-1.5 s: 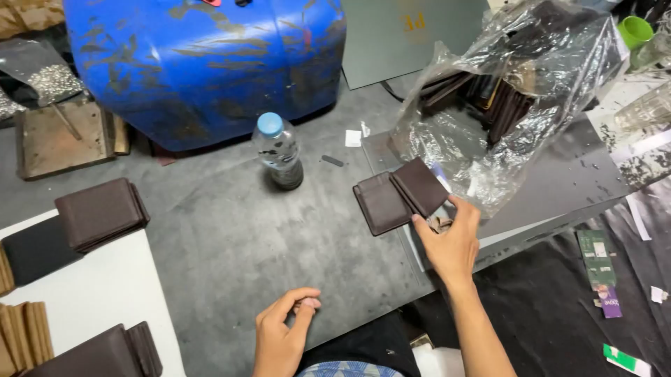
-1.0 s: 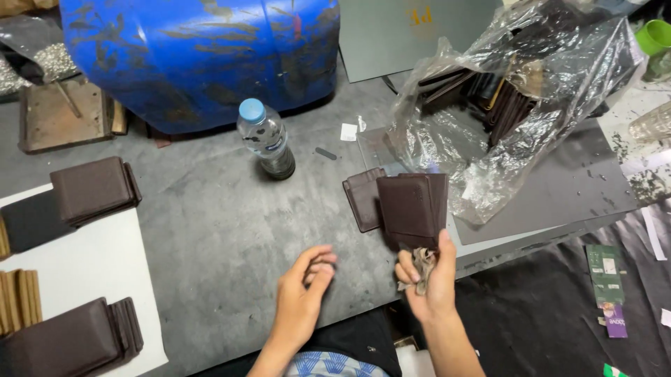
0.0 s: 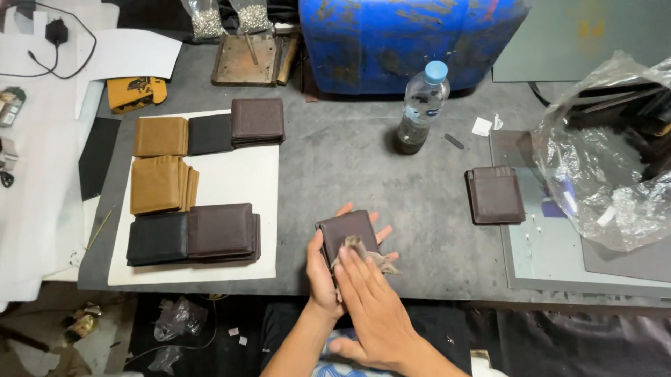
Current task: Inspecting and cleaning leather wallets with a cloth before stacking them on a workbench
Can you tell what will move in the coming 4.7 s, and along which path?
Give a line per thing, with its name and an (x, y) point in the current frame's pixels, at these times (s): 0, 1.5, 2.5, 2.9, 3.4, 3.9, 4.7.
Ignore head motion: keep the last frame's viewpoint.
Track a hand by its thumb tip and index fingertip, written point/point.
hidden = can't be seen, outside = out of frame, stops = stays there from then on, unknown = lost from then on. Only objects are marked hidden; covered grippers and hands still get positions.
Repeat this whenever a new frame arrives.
dark brown leather bifold wallet: (348, 237) (322, 258) (346, 256) (331, 233) (330, 227) (322, 221) (350, 242)
small beige cleaning cloth: (367, 258) (375, 290) (391, 220) (390, 249) (379, 269) (385, 312) (394, 230)
dark brown leather card holder insert: hidden hidden hidden (341, 258) (350, 255) (365, 258) (415, 232)
left hand: (320, 231)/(352, 207) (281, 250)/(311, 223) (324, 239)/(352, 213) (290, 224)/(317, 199) (299, 237)/(317, 199) (282, 221)/(306, 191) (329, 244)/(361, 211)
right hand: (330, 348)/(336, 269) (394, 284)/(375, 271) (337, 271)/(357, 215) (382, 266)/(365, 264) (363, 257)/(365, 239) (385, 269)/(399, 284) (359, 252)/(361, 223)

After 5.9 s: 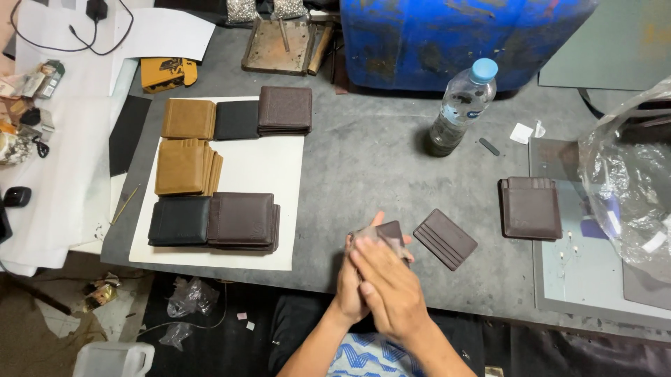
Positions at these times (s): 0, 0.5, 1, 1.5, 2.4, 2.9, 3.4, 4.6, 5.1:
dark brown leather bifold wallet: (382, 241) (365, 252) (362, 236) (355, 236) (337, 227) (395, 221) (360, 236) (353, 253) (404, 261)
small beige cleaning cloth: (377, 241) (395, 252) (357, 270) (427, 262) (429, 247) (430, 253) (454, 263) (407, 308) (444, 286)
left hand: (347, 237)/(381, 211) (329, 230)/(373, 207) (322, 216)/(365, 198) (317, 216)/(345, 202) (290, 221)/(321, 201) (368, 229)/(334, 206) (325, 220)/(347, 188) (285, 226)/(310, 193) (416, 311)/(392, 229)
right hand: (367, 284)/(356, 252) (383, 289)/(379, 259) (348, 310)/(331, 288) (428, 270)/(438, 257) (449, 254)/(437, 232) (414, 243)/(431, 222) (464, 266)/(470, 239) (395, 284)/(398, 250) (425, 274)/(437, 244)

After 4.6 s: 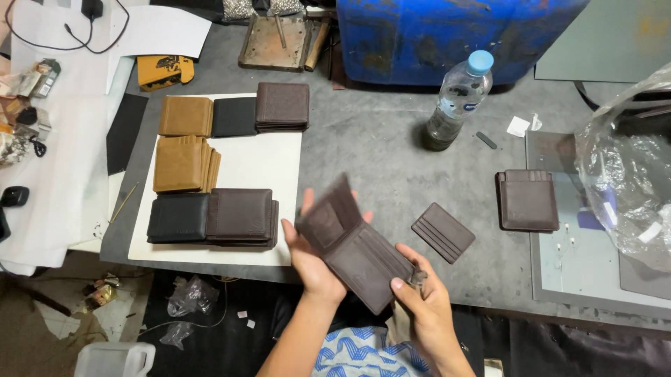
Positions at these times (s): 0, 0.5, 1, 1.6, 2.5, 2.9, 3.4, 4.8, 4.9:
dark brown leather bifold wallet: (352, 249) (403, 256) (362, 237) (367, 253) (378, 247) (354, 246) (353, 239) (373, 233) (376, 233)
small beige cleaning cloth: (407, 304) (443, 282) (431, 290) (456, 243) (373, 219) (381, 252) (387, 252) (424, 242) (432, 241)
left hand: (284, 222)/(309, 190) (415, 306)/(391, 225) (315, 222)/(353, 204) (309, 229)/(379, 220) (344, 232)/(389, 224) (308, 234)/(366, 211) (303, 232)/(361, 205) (312, 230)/(325, 197) (323, 230)/(331, 219)
right hand: (394, 279)/(397, 247) (424, 269)/(436, 240) (418, 264)/(418, 235) (455, 253)/(460, 225) (356, 280)/(358, 226) (362, 301)/(380, 252) (360, 288)/(368, 252) (414, 261)/(416, 237) (416, 261)/(419, 238)

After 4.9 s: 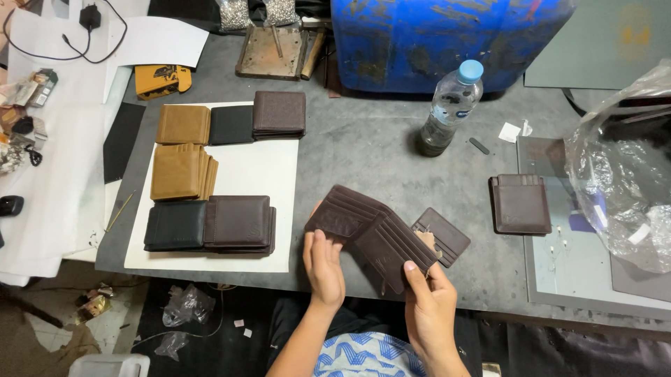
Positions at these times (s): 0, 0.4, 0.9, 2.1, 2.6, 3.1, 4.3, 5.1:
dark brown leather bifold wallet: (370, 236) (387, 242) (372, 221) (357, 216) stops
small beige cleaning cloth: (426, 243) (413, 236) (451, 264) (429, 274) (381, 273) (414, 219) (431, 293) (387, 254)
dark brown leather card holder insert: (442, 237) (442, 237) (442, 237) (392, 255) (402, 256) (404, 270) (375, 254) (366, 253)
left hand: (318, 234)/(326, 223) (388, 279)/(394, 253) (385, 250)/(369, 213) (366, 235)/(398, 222) (363, 235)/(401, 211) (371, 236)/(402, 219) (344, 224)/(379, 208) (341, 236)/(374, 213)
right hand: (410, 262)/(413, 240) (404, 259)/(394, 246) (459, 258)/(458, 252) (432, 267)/(444, 242) (367, 319)/(382, 247) (430, 206)/(407, 211) (435, 283)/(416, 266) (364, 317)/(359, 278)

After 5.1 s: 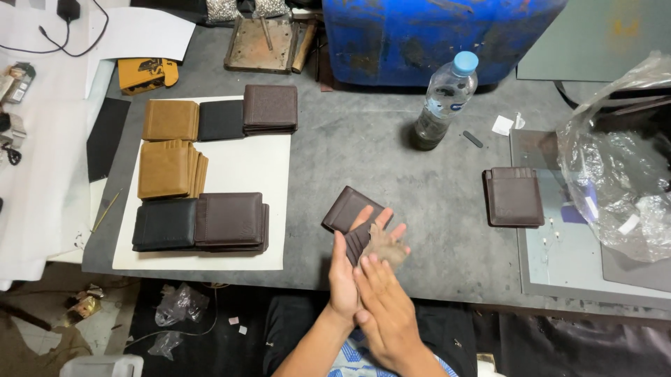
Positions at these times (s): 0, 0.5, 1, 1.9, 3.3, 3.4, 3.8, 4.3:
dark brown leather bifold wallet: (351, 212) (351, 212) (351, 212) (351, 212) (366, 244) (367, 243) (367, 239) (369, 236)
small beige cleaning cloth: (384, 248) (387, 266) (396, 334) (392, 304) (405, 254) stops
dark brown leather card holder insert: (363, 247) (355, 254) (378, 267) (334, 248) (343, 227) (344, 228) (350, 221) (355, 218)
left hand: (337, 231)/(371, 208) (315, 224)/(357, 201) (347, 238)/(380, 230) (318, 241)/(319, 219) (330, 206)/(341, 199) (331, 204)/(341, 195) (326, 214)/(355, 193) (332, 240)/(350, 213)
right hand: (362, 312)/(357, 273) (396, 301)/(375, 299) (383, 283)/(379, 289) (383, 280)/(372, 280) (383, 279)/(392, 222) (379, 278)/(393, 222) (370, 274)/(393, 217) (370, 270)/(399, 216)

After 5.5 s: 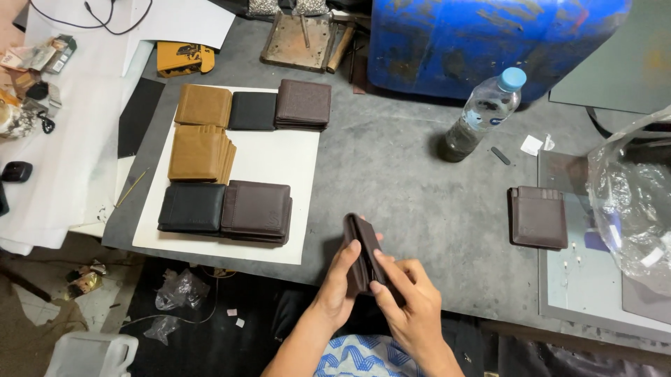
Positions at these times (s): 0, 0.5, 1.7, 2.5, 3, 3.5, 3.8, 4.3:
dark brown leather bifold wallet: (363, 253) (382, 257) (372, 229) (393, 245) (402, 238) (405, 240) (403, 238) (401, 236)
small beige cleaning cloth: hidden (466, 244) (392, 270) (437, 245) (488, 235) (423, 254) (405, 269) (400, 263)
left hand: (355, 243)/(366, 222) (359, 250)/(400, 259) (357, 247)/(380, 229) (395, 277)/(411, 231) (405, 250)/(403, 237) (402, 246)/(406, 231) (403, 246)/(408, 229) (402, 240)/(406, 227)
right hand: (376, 282)/(380, 253) (447, 222)/(459, 209) (368, 285)/(377, 239) (427, 276)/(419, 230) (493, 242)/(504, 234) (410, 281)/(406, 258) (379, 305)/(372, 277) (378, 289)/(376, 266)

